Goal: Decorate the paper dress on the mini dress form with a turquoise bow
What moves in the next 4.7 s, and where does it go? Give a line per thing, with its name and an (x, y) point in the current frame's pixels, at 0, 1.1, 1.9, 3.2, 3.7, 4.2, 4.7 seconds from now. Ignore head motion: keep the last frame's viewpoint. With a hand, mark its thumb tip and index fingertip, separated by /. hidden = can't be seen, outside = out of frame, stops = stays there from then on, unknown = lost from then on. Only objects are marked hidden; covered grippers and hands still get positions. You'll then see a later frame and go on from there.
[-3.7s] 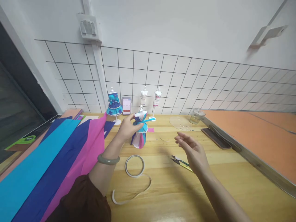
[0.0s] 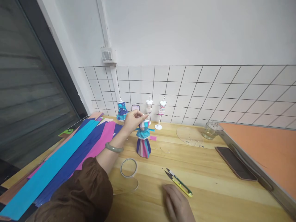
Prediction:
mini dress form with striped paper dress: (144, 138) (158, 167) (155, 169) (154, 169) (146, 149) (141, 144) (141, 147)
left hand: (148, 116)/(143, 117) (157, 122)/(150, 126) (153, 123)/(147, 128) (150, 124)/(145, 129) (145, 116)/(142, 119) (147, 117)/(143, 119) (150, 120)/(146, 122)
right hand: (168, 195)/(162, 189) (165, 157)/(161, 153) (161, 158)/(157, 154) (162, 159)/(157, 156) (171, 164)/(166, 160) (163, 160)/(161, 154) (142, 137)/(152, 121)

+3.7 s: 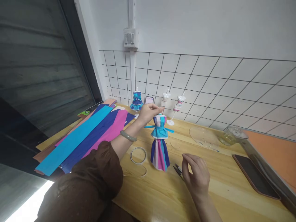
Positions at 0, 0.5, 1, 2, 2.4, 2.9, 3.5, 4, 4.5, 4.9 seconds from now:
mini dress form with striped paper dress: (160, 142) (156, 136) (156, 138) (161, 139) (165, 137) (167, 135) (159, 136) (151, 142) (154, 156) (154, 156)
yellow and black thread snips: (179, 171) (179, 171) (179, 171) (179, 171) (179, 171) (179, 171) (179, 171) (179, 171) (180, 175) (185, 174)
left hand: (165, 108)/(159, 112) (166, 110)/(161, 111) (170, 114)/(164, 115) (162, 125)/(163, 120) (155, 136)/(154, 124) (165, 138)/(165, 130) (158, 130)/(156, 128) (150, 125)/(148, 127) (155, 135)/(155, 135) (156, 138)/(155, 135)
right hand: (184, 161)/(181, 156) (175, 156)/(175, 150) (158, 129)/(169, 115) (162, 134)/(173, 118) (165, 136)/(181, 122) (165, 136)/(179, 123) (158, 145)/(170, 126) (180, 170)/(180, 161) (186, 187)/(181, 178) (189, 184)/(184, 176)

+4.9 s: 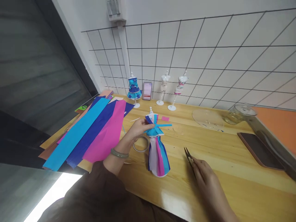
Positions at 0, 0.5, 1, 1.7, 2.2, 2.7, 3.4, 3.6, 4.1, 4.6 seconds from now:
mini dress form with striped paper dress: (156, 144) (163, 147) (173, 156) (172, 158) (172, 160) (167, 156) (166, 157) (167, 151) (167, 139) (165, 134)
yellow and black thread snips: (190, 158) (217, 152) hidden hidden hidden (193, 157) (175, 162) (179, 161) (188, 157) (191, 149)
left hand: (157, 126)/(156, 123) (164, 129)/(164, 125) (176, 137)/(176, 132) (178, 140)/(178, 131) (178, 140)/(176, 132) (169, 129)/(168, 131) (170, 136)/(168, 132) (170, 131)/(168, 128) (169, 122)/(168, 117) (167, 119)/(166, 113)
right hand: (193, 166)/(188, 159) (200, 154)/(189, 151) (187, 138)/(193, 149) (180, 139)/(184, 147) (182, 141)/(184, 150) (200, 148)/(188, 153) (183, 151)/(175, 155) (185, 151)/(177, 155) (188, 149)/(181, 157) (187, 148)/(181, 156)

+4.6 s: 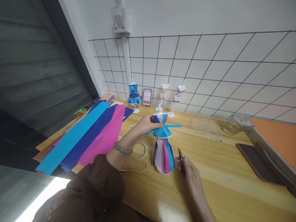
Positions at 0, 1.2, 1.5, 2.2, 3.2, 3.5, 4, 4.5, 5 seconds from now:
mini dress form with striped paper dress: (162, 142) (162, 142) (165, 158) (171, 176) stops
left hand: (165, 126)/(164, 120) (160, 124)/(158, 117) (165, 135)/(163, 130) (174, 153)/(174, 146) (175, 153)/(176, 146) (175, 153)/(176, 146) stops

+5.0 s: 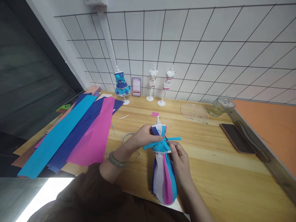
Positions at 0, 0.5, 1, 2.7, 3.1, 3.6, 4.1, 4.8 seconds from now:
mini dress form with striped paper dress: (162, 161) (160, 157) (163, 139) (174, 131) (173, 130) (175, 133) (178, 136) (163, 135)
yellow and black thread snips: (169, 146) (178, 142) (204, 146) (199, 151) (175, 154) (173, 148) (195, 152) (188, 159)
left hand: (164, 139)/(165, 135) (161, 136)/(161, 131) (151, 124)/(148, 122) (162, 133)/(158, 132) (161, 134)/(159, 134) (166, 139)/(164, 139) (163, 148)/(173, 148) (170, 149)/(171, 150)
right hand: (170, 145)/(166, 145) (180, 139)/(176, 144) (208, 142)/(199, 138) (185, 142)/(183, 142) (163, 149)/(158, 144) (165, 144)/(159, 139) (183, 149)/(175, 148) (182, 157)/(172, 152)

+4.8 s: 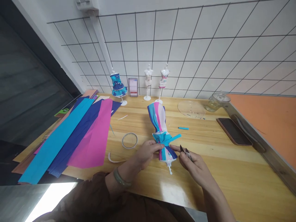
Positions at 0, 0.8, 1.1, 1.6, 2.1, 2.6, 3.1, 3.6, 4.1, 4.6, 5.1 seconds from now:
mini dress form with striped paper dress: (161, 133) (156, 131) (157, 131) (153, 128) (155, 135) (153, 134) (153, 134) (152, 133) (149, 132) (146, 130) (145, 131)
yellow and black thread snips: (185, 154) (178, 152) (176, 152) (179, 152) (172, 154) (170, 155) (169, 154) (168, 155) (167, 155) (166, 157) (174, 147)
left hand: (167, 145)/(170, 147) (164, 142)/(165, 143) (165, 142)/(165, 145) (163, 140)/(162, 139) (156, 141)/(165, 143) (154, 141)/(161, 142) (154, 141)/(161, 146) (152, 141)/(160, 144) (149, 139)/(155, 140) (147, 137)/(150, 137) (145, 138)/(151, 140)
right hand: (179, 153)/(170, 149) (179, 145)/(171, 153) (177, 145)/(171, 155) (181, 143)/(169, 149) (173, 147)/(165, 143) (170, 148)/(163, 145) (168, 147)/(162, 144) (168, 147)/(160, 144) (166, 148)/(160, 145) (164, 150)/(159, 148) (166, 147)/(163, 145)

